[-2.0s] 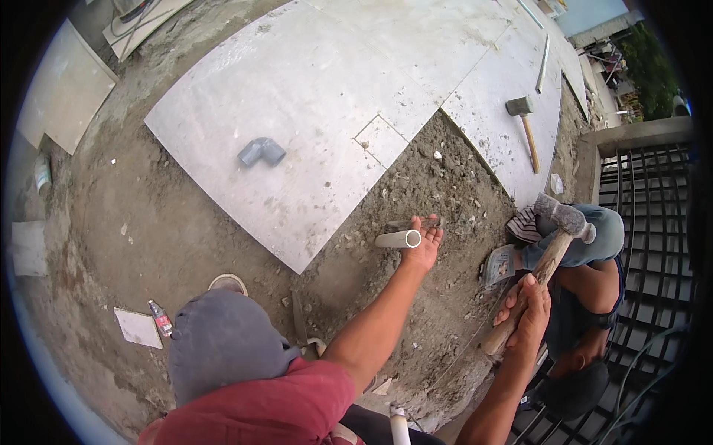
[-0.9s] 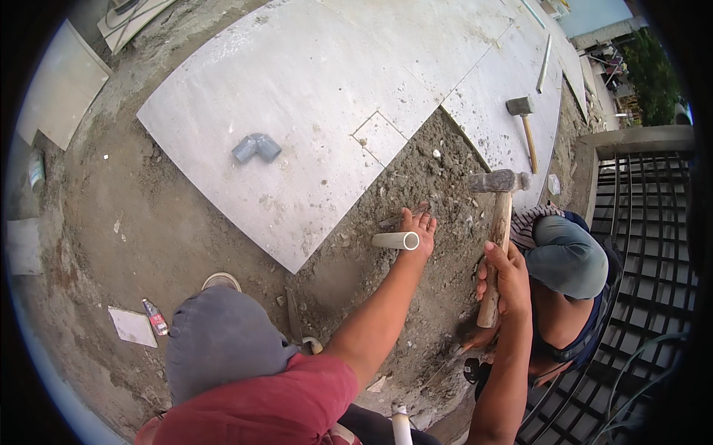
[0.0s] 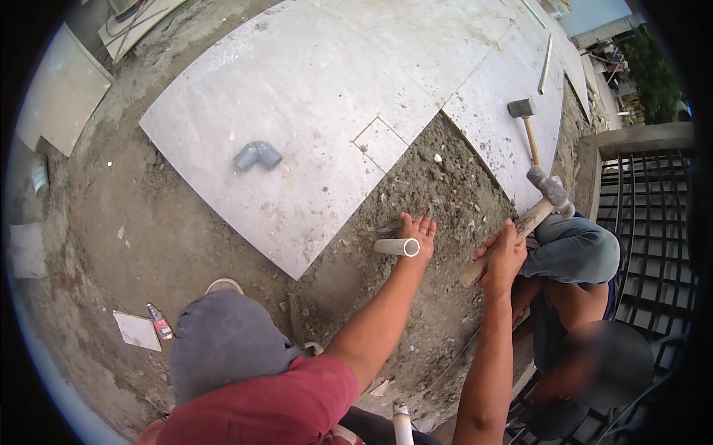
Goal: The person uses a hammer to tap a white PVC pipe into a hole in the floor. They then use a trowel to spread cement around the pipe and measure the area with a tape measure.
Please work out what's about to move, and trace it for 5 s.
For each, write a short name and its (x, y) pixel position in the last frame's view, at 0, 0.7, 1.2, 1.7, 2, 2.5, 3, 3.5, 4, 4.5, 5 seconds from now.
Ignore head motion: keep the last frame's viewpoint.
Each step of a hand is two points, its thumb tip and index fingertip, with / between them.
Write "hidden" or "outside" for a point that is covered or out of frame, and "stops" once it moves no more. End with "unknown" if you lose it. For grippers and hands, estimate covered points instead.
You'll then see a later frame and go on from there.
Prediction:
ball-peen hammer with wooden handle: (528, 222) (463, 247) (415, 335) (424, 340) (362, 380) (335, 378) (340, 366) (372, 332) (354, 351) (358, 340) (341, 345)
metal chisel: (405, 226) (401, 226) (366, 277) (347, 265) (343, 260) (343, 262) (346, 262) (340, 257) (351, 219) (343, 263) (342, 260)
left hand: (400, 212)/(408, 214) (400, 217)/(414, 222) (370, 289)/(365, 296) (351, 258)/(348, 267) (353, 248)/(351, 255) (353, 250)/(350, 259) (355, 251)/(353, 262) (349, 245)/(348, 253) (362, 208)/(362, 220) (351, 251)/(349, 263) (349, 251)/(349, 261)
right hand: (510, 222)/(502, 229) (451, 257)/(452, 266) (406, 342)/(403, 349) (407, 360)/(413, 351) (372, 384)/(383, 376) (350, 374)/(362, 364) (361, 354)/(367, 350) (372, 352)/(380, 343) (361, 369)/(368, 359) (360, 359)/(370, 351) (361, 351)/(370, 345)

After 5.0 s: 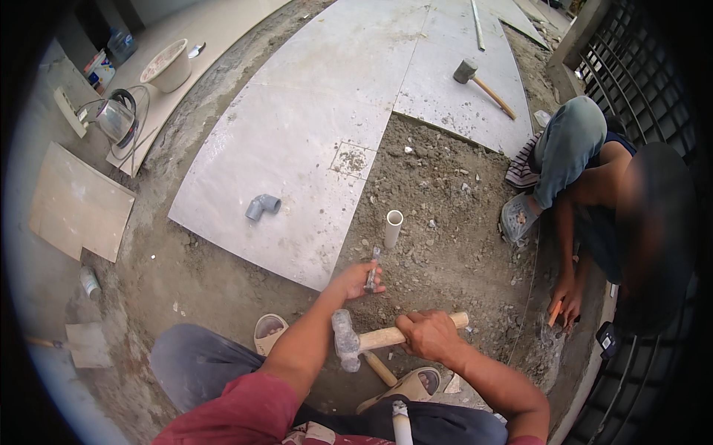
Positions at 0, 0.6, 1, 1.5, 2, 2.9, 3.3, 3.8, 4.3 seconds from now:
ball-peen hammer with wooden handle: (381, 337) (397, 335) (389, 356) (456, 304) (559, 318) (448, 306) (468, 297) (484, 297) (536, 347)
metal chisel: (372, 271) (375, 270) (378, 269) (409, 278) (417, 256) (397, 271) (420, 270) (426, 258) (415, 263)
left hand: (376, 261)/(379, 270) (376, 259)/(379, 268) (378, 262)/(381, 270) (409, 271)/(415, 279) (406, 249)/(413, 252) (403, 267)/(406, 273) (418, 261)/(423, 265) (415, 249)/(422, 252) (409, 254)/(414, 259)
right hand: (403, 338)/(409, 329) (416, 319)/(417, 315) (403, 335)/(404, 331) (443, 327)/(449, 328) (498, 302)/(502, 306) (435, 329)/(442, 334) (444, 324)/(451, 327) (447, 300)/(455, 303) (486, 314)/(493, 315)

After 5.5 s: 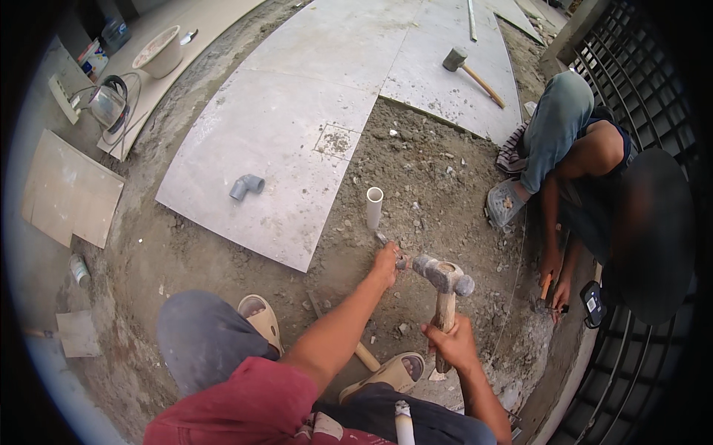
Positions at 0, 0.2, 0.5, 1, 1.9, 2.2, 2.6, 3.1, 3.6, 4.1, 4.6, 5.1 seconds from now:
ball-peen hammer with wooden handle: (446, 303) (446, 304) (459, 364) (391, 363) (380, 329) (396, 313) (426, 298) (429, 279) (439, 303) (437, 284) (526, 280) (522, 274)
metal chisel: (391, 250) (387, 254) (381, 259) (380, 257) (377, 256) (379, 252) (379, 247) (394, 243) (392, 249) (397, 256) (391, 236) (388, 241)
left hand: (396, 241)/(399, 249) (385, 241)/(388, 249) (383, 246)/(386, 254) (382, 244)/(384, 253) (381, 244)/(382, 254) (381, 248)/(385, 259) (386, 245)/(393, 251) (394, 234)/(400, 239) (388, 239)/(394, 245) (396, 249)/(408, 257) (380, 231)/(396, 229) (379, 235)/(389, 236)
right hand: (424, 327)/(432, 331) (423, 326)/(431, 328) (428, 330)/(439, 324) (405, 345)/(412, 332) (404, 331)/(411, 318) (409, 326)/(416, 314) (411, 320)/(418, 313) (428, 296)/(434, 300) (426, 299)/(434, 303) (418, 308)/(426, 312) (468, 279)/(474, 283) (462, 274)/(472, 277)

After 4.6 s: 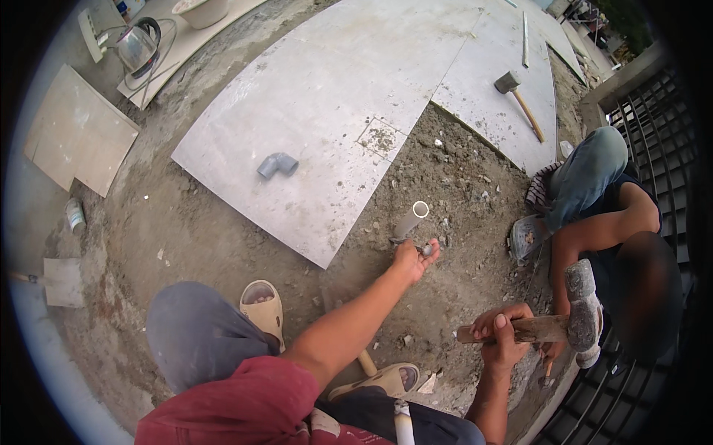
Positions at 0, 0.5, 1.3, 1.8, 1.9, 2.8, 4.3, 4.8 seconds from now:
ball-peen hammer with wooden handle: (548, 328) (548, 323) (465, 309) (407, 311) (398, 328) (380, 338) (390, 336) (388, 341)
metal chisel: (417, 247) (413, 251) (409, 248) (392, 256) (391, 252) (384, 253) (380, 237) (382, 235)
left hand: (408, 239)/(423, 240) (405, 243)/(415, 246) (400, 238)/(408, 243) (389, 242)/(395, 250) (389, 240)/(394, 248) (386, 243)/(388, 254) (371, 254)/(366, 254) (375, 249)/(366, 246)
right hand: (499, 316)/(501, 320) (498, 312)/(503, 315) (431, 328)/(440, 332) (409, 328)/(416, 320) (403, 339)/(411, 326) (401, 342)/(409, 334) (392, 360)/(396, 354) (396, 360)/(402, 353)

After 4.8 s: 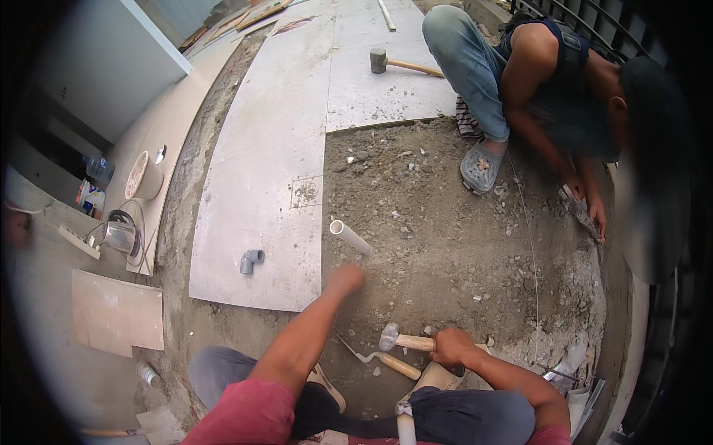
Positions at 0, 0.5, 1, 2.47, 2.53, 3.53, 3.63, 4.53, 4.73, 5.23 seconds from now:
ball-peen hammer with wooden handle: (414, 343) (440, 346) stops
metal chisel: (358, 263) (417, 286) (437, 276) (382, 255) (383, 254) (376, 225) (376, 231) (371, 279) (343, 234) (344, 238)
cigarette: (405, 424) (405, 424) (405, 424) (207, 245) (208, 245) (219, 230) (219, 232) (239, 222) (235, 222) (223, 220)
left hand: (358, 276)/(353, 278) (421, 309)/(407, 306) outside/(419, 425) (216, 264)/(200, 241) (220, 265)/(204, 240) (231, 253)/(215, 228) (228, 255)/(214, 231) (240, 251)/(224, 221) (240, 253)/(224, 222) (233, 245)/(220, 221)
right hand: (432, 355)/(438, 345) (422, 302)/(416, 304) (447, 291)/(450, 284) (395, 239)/(397, 237) (393, 239)/(395, 237) (385, 218)/(379, 217) (381, 225)/(376, 223) (370, 270)/(367, 276) (348, 243)/(345, 250) (346, 248)/(343, 256)

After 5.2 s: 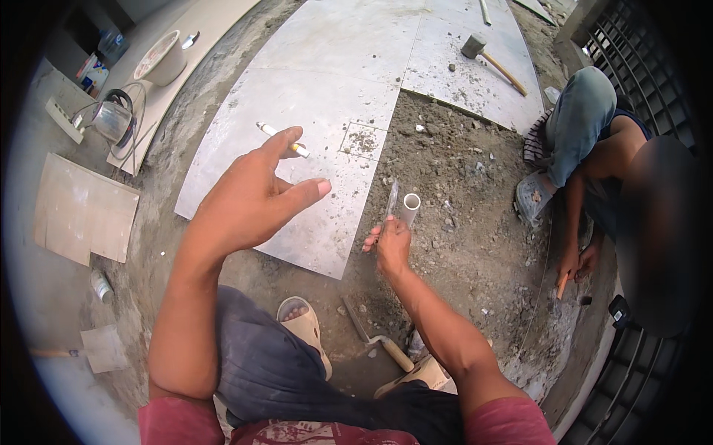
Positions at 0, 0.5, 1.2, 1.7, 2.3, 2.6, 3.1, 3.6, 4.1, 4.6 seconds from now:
ball-peen hammer with wooden handle: (417, 343) (417, 343) (417, 343) (417, 343) (417, 343) (417, 343) (417, 343) (428, 332) (434, 342) (432, 315)
metal chisel: (391, 206) (391, 243) (404, 238) (423, 239) (476, 237) (427, 250) (495, 256) (392, 257) (400, 259) (393, 247)
cigarette: (283, 139) (278, 141) (287, 130) (434, 405) (435, 429) stops
left hand: (323, 189)/(292, 142) (323, 184)/(289, 139) (341, 182)/(304, 133) outside/(511, 407) outside/(527, 429) outside/(527, 433) (370, 267)/(371, 229) (397, 264)/(394, 273) (399, 248)/(406, 257) (397, 236)/(400, 249)
right hand: (389, 218)/(382, 223) (390, 242)/(385, 247) (412, 260)/(416, 257) (431, 243)/(436, 245) (482, 243)/(488, 248) (436, 255)/(442, 258) (499, 265)/(495, 274) (429, 329)/(429, 318) (449, 358)/(454, 339) (432, 336)/(439, 321)

